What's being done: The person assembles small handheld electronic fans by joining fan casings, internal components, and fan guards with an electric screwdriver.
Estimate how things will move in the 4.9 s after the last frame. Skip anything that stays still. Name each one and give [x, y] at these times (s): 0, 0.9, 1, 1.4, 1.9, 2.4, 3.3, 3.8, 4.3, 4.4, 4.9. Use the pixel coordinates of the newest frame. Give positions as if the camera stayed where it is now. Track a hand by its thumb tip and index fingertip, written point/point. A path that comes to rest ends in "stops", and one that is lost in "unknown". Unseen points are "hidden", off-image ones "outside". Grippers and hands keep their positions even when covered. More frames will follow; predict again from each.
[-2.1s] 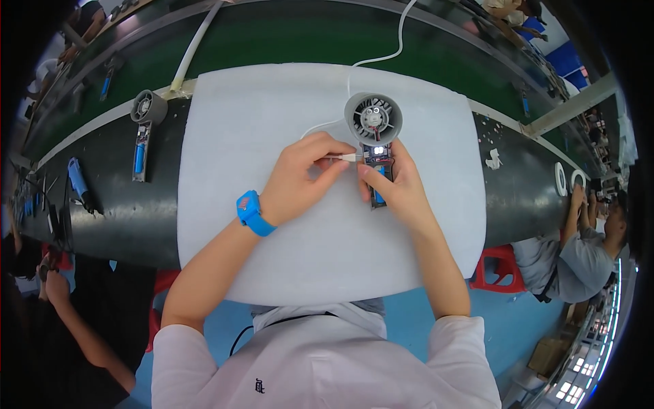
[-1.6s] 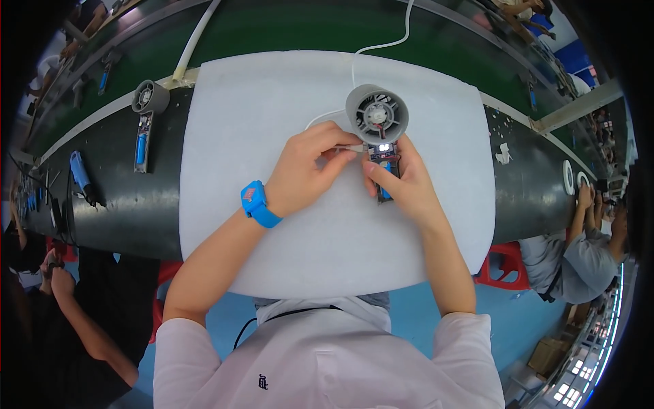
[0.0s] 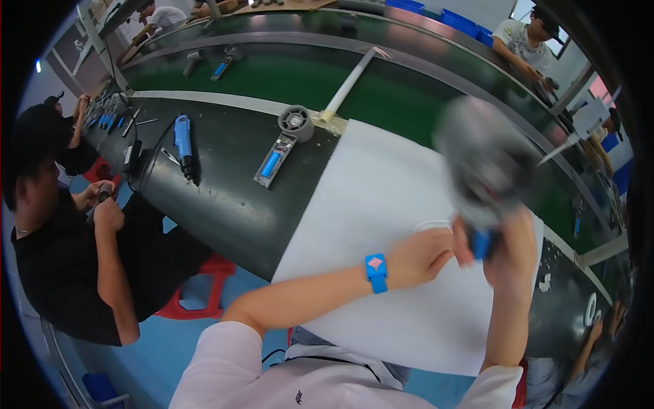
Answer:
gray handheld fan with exposed blue battery: [485, 179] [281, 63] stops
gray handheld fan with exposed blue battery: [578, 217] [578, 217] [578, 217] [569, 198] [569, 191] [563, 243] [576, 356] [592, 357] hidden hidden hidden
white charging cable: [439, 225] [434, 253] [436, 254] [432, 256] [435, 255] [441, 252] [446, 253] [445, 247] [445, 250] [444, 248] [448, 246]
left hand: [444, 253]/[454, 246] [430, 257]/[443, 249] [432, 258]/[445, 252] [427, 260]/[440, 253] [432, 261]/[443, 255] [438, 257]/[447, 252] [438, 254]/[448, 250] [441, 255]/[451, 247] [441, 257]/[449, 250] [442, 254]/[450, 248] [445, 253]/[451, 246]
right hand: [501, 199]/[461, 199] [503, 265]/[482, 255] [525, 243]/[509, 234] [566, 206]/[575, 212] [562, 201]/[567, 205] [547, 252]/[543, 242] [555, 357]/[561, 319] unknown

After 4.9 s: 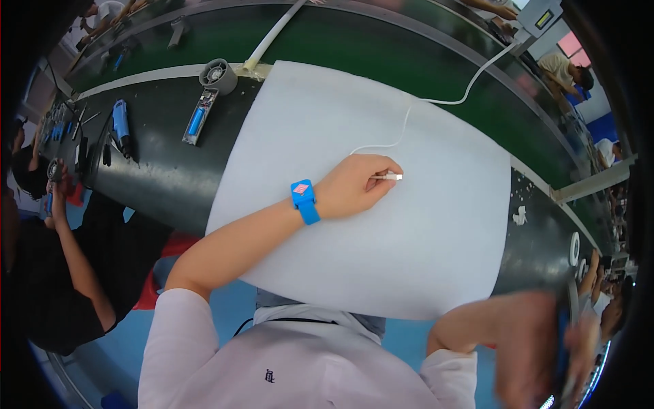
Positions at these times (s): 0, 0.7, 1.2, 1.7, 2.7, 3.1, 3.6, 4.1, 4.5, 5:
gray handheld fan with exposed blue battery: [565, 358] [598, 268] [592, 268] [427, 146] [413, 156] [415, 156] [466, 150] [273, 32] [242, 31] [214, 36]
white charging cable: [392, 177] [387, 176] [387, 179] [385, 164] [384, 166] [384, 165] [380, 156] [364, 173] [393, 131] [372, 176]
left hand: [389, 184]/[396, 176] [386, 186]/[394, 179] [386, 187]/[394, 178] [384, 172]/[395, 164] [382, 174]/[387, 164] [384, 173]/[386, 162] [380, 165]/[391, 152] [381, 174]/[384, 170] [374, 186]/[386, 172] [371, 183]/[378, 177]
right hand: [590, 355]/[598, 327] [583, 335]/[600, 301] [588, 332]/[602, 266] [407, 169]/[412, 145] [392, 182]/[393, 159] [398, 176]/[392, 158] [474, 169]/[432, 146] [270, 50]/[285, 40] [228, 56]/[245, 36] [425, 159]/[408, 146]

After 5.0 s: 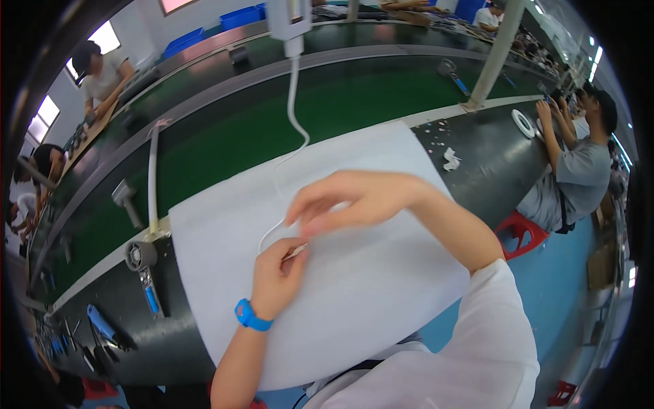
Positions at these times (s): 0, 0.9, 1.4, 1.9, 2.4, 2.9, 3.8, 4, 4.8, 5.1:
gray handheld fan with exposed blue battery: [453, 75] [444, 74] [425, 87] [400, 162] [429, 180] hidden hidden [605, 300] [574, 276] [537, 290]
right hand: [312, 224]/[296, 219] [446, 87]/[457, 75] [429, 107]/[435, 95] [396, 188]/[384, 177] [411, 205]/[409, 184] unknown

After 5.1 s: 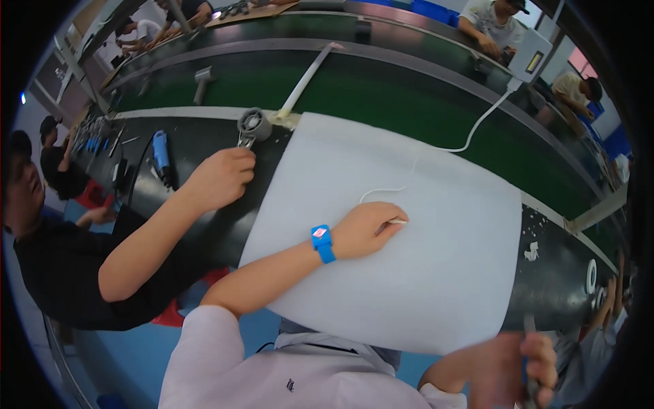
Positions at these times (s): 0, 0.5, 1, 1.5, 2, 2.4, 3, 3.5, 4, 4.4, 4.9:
gray handheld fan with exposed blue battery: [530, 373] [508, 350] [510, 267] [517, 306] [479, 287] [502, 276] [544, 374] [528, 396] [485, 305] [554, 320] [524, 317]
right hand: [529, 379]/[544, 337] [521, 344]/[513, 312] [507, 277]/[499, 256] [495, 320]/[521, 305] [482, 324]/[496, 294] [492, 313]/[509, 284] [534, 403]/[570, 338] [527, 393]/[545, 360] [485, 340]/[501, 312] [510, 329]/[532, 307] [508, 328]/[520, 300]

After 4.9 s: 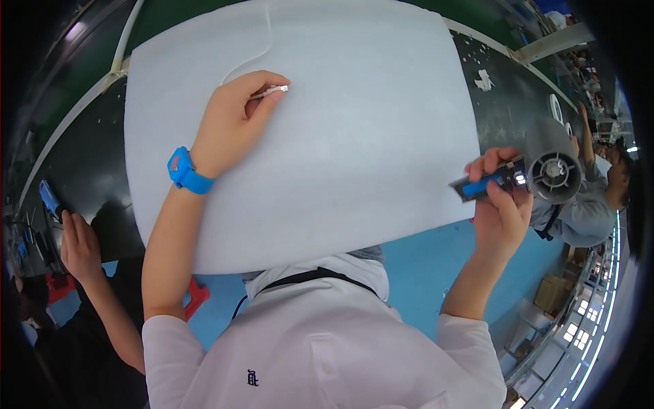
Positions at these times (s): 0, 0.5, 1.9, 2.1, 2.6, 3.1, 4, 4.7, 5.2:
gray handheld fan with exposed blue battery: [526, 172] [584, 324] [567, 253] [543, 218] [531, 208] [473, 166] [602, 238] [604, 262] [322, 67]
white charging cable: [277, 90] [279, 87] [286, 87] [291, 86] [280, 89] [280, 94] [282, 94] [279, 88] [286, 89]
right hand: [509, 191]/[512, 148] [602, 331]/[606, 283] [572, 275]/[558, 191] [543, 244]/[509, 158] [495, 223]/[526, 205] [468, 191]/[484, 177] [576, 359]/[618, 264] [606, 323]/[610, 247] [318, 103]/[323, 84]

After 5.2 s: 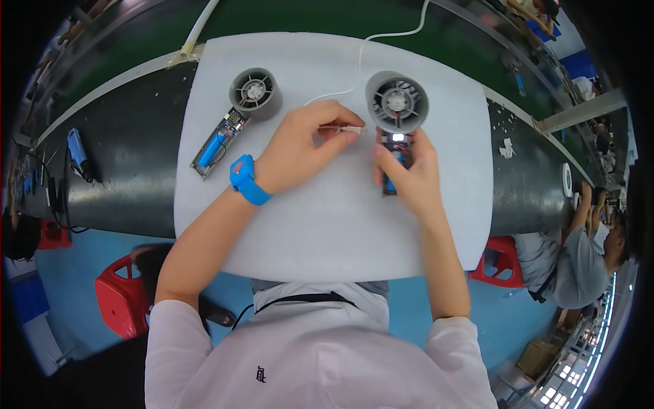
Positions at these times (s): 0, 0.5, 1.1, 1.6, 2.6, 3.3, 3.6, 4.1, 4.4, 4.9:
gray handheld fan with exposed blue battery: [396, 125] [385, 126] [382, 115] [338, 31] [137, 10] stops
gray handheld fan with exposed blue battery: [239, 116] [239, 116] [239, 116] [239, 116] [237, 117] [385, 48] [414, 90] [401, 96] [402, 99] [571, 266]
white charging cable: [352, 129] [359, 139] [353, 131] [330, 134] [330, 106] [353, 146] [351, 149] [350, 147] stops
left hand: [350, 138]/[355, 129] [354, 146]/[361, 135] [352, 139]/[358, 126] [339, 133]/[358, 116] [359, 169]/[368, 153] [348, 152]/[356, 147] stops
right hand: [374, 148]/[380, 132] [364, 152]/[367, 134] [366, 145]/[358, 123] [397, 88]/[348, 83] [210, 163]/[231, 143] [401, 55]/[361, 61] [434, 93]/[388, 96] [390, 110]/[373, 99] [387, 115]/[373, 97] [569, 304]/[589, 247]

